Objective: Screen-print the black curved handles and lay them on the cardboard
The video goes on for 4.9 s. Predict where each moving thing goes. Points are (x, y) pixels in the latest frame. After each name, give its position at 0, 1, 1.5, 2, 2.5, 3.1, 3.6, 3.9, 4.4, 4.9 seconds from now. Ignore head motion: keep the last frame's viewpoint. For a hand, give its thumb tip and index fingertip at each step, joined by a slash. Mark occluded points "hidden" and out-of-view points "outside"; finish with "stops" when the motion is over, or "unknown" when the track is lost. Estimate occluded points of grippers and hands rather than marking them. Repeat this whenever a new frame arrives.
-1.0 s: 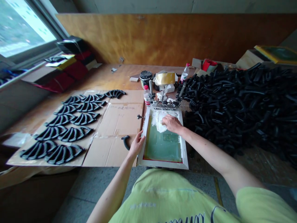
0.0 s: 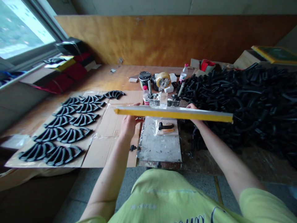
screen printing frame: (169, 113) (161, 110) (167, 107) (163, 137) (163, 136) (165, 130) (167, 110) (167, 110) (167, 110) (165, 132)
small wooden squeegee: (163, 100) (163, 100) (163, 100) (164, 109) (162, 121) (164, 100) stops
black curved handle: (166, 126) hidden hidden (124, 144) stops
black curved handle: hidden (196, 133) (165, 127) hidden hidden hidden (159, 127) (117, 147) hidden hidden
black curved handle: hidden hidden hidden hidden hidden hidden hidden (186, 126) (176, 123) hidden
right hand: (183, 109)/(183, 107) (199, 134)/(197, 132) (167, 129)/(164, 127) (166, 112)/(164, 106) (166, 126)/(165, 128) (176, 101)/(176, 96) (161, 133)/(161, 132) (185, 130)/(184, 131) (180, 128)/(177, 124) (182, 120)/(178, 118)

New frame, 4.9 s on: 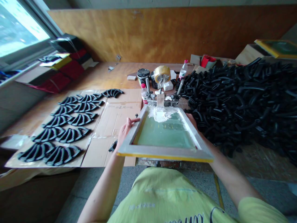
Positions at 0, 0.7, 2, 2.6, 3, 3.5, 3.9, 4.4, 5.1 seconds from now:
screen printing frame: (163, 131) (162, 135) (166, 107) (166, 107) (166, 107) (164, 132) (162, 135) (162, 135) (169, 106)
small wooden squeegee: (160, 101) (161, 124) (165, 99) (165, 99) (165, 99) (165, 99) (159, 116) (159, 124) (164, 96)
black curved handle: hidden hidden (149, 133) (111, 153) (110, 154) stops
black curved handle: hidden hidden hidden (192, 136) (163, 126) hidden hidden hidden (165, 125)
left hand: (131, 119)/(140, 121) (143, 135)/(142, 131) (151, 134)/(156, 137) (116, 152)/(118, 158) (129, 118)/(130, 119) (131, 122)/(139, 123) (144, 136)/(142, 132) (143, 137)/(142, 132) (129, 103)/(137, 105)
right hand: (181, 118)/(177, 116) (168, 126)/(166, 129) (156, 137)/(155, 136) (191, 139)/(192, 135) (167, 128)/(163, 128) (184, 115)/(180, 117) (163, 114)/(161, 114) (164, 125)/(161, 126) (179, 115)/(179, 113)

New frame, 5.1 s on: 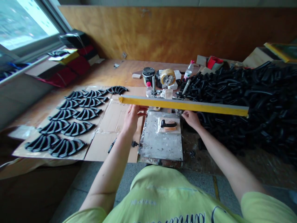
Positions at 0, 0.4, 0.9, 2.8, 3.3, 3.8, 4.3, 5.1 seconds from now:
screen printing frame: (176, 105) (163, 107) stops
black curved handle: (129, 138) (129, 138) (126, 138) (121, 98) stops
black curved handle: (124, 141) (124, 141) (121, 142) (117, 98) stops
black curved handle: (119, 144) (119, 144) (115, 147) (113, 98) stops
black curved handle: (111, 147) (111, 147) (109, 152) (108, 96) (110, 99) stops
black curved handle: (168, 125) (151, 131) (112, 159) (106, 99) stops
black curved handle: hidden hidden hidden hidden hidden hidden (230, 138) (176, 125)
left hand: (136, 100)/(143, 102) (148, 132)/(153, 135) (110, 158)/(117, 160) (119, 101)/(114, 98) unknown
right hand: (183, 115)/(183, 113) (156, 134)/(155, 133) (126, 143)/(128, 140) (128, 151)/(131, 147) (128, 147)/(129, 147) (246, 155)/(245, 155) (221, 141)/(231, 138) (177, 127)/(173, 124)

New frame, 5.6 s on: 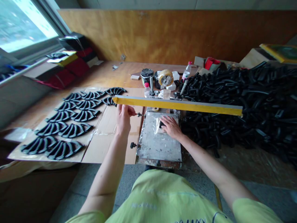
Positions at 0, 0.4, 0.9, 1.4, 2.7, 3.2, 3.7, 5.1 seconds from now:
screen printing frame: (173, 104) (164, 136) (162, 136) (162, 136) (172, 105) (172, 105) (167, 132) hidden
small wooden squeegee: (167, 95) (167, 95) (169, 111) (164, 121) (168, 96) stops
black curved handle: (163, 125) hidden hidden hidden (137, 133) (127, 144) stops
left hand: (126, 103)/(131, 101) (137, 127)/(142, 126) (144, 135)/(143, 131) (144, 135)/(143, 131) (140, 133)/(142, 139) (131, 115)/(133, 119) (135, 120)/(141, 120) unknown
right hand: (162, 127)/(159, 121) (186, 115)/(184, 109) (169, 113)/(169, 113) (168, 125)/(165, 126) (176, 133)/(173, 133) (174, 124)/(173, 124) (186, 113)/(184, 113) (185, 103)/(185, 100)

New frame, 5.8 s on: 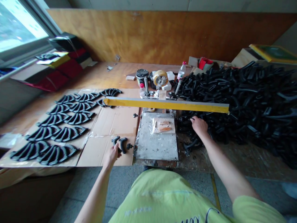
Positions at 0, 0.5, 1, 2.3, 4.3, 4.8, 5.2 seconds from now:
screen printing frame: (164, 104) (164, 104) (161, 132) (160, 136) stops
small wooden squeegee: (162, 95) (162, 95) (162, 95) (161, 104) (162, 104) (160, 115) (159, 124)
black curved handle: (193, 119) (166, 123) hidden hidden (108, 151) stops
left hand: (122, 143)/(123, 150) (125, 120)/(127, 122) (130, 121)/(137, 121) (132, 124)/(137, 122) (131, 122)/(137, 122) (141, 135)/(139, 130) (140, 135)/(139, 130)
right hand: (189, 121)/(189, 122) (173, 125)/(170, 121) (181, 113)/(179, 110) (169, 104)/(167, 96) (180, 117)/(178, 117) (161, 116)/(161, 113) (162, 124)/(160, 126)

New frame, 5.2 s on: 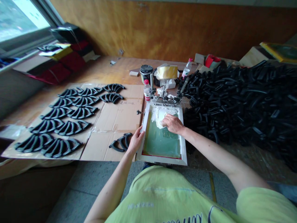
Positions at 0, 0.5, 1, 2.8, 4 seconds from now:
screen printing frame: (162, 133) (163, 133) (175, 107) (166, 129) (163, 133)
small wooden squeegee: (164, 121) (165, 122) (168, 97) (168, 97) (166, 112)
left hand: (144, 132)/(143, 127) (144, 131)/(142, 127) (133, 101)/(141, 101) (135, 115)/(142, 117) (144, 131)/(142, 127)
right hand: (167, 122)/(164, 124) (165, 122)/(163, 122) (185, 108)/(185, 106) unknown

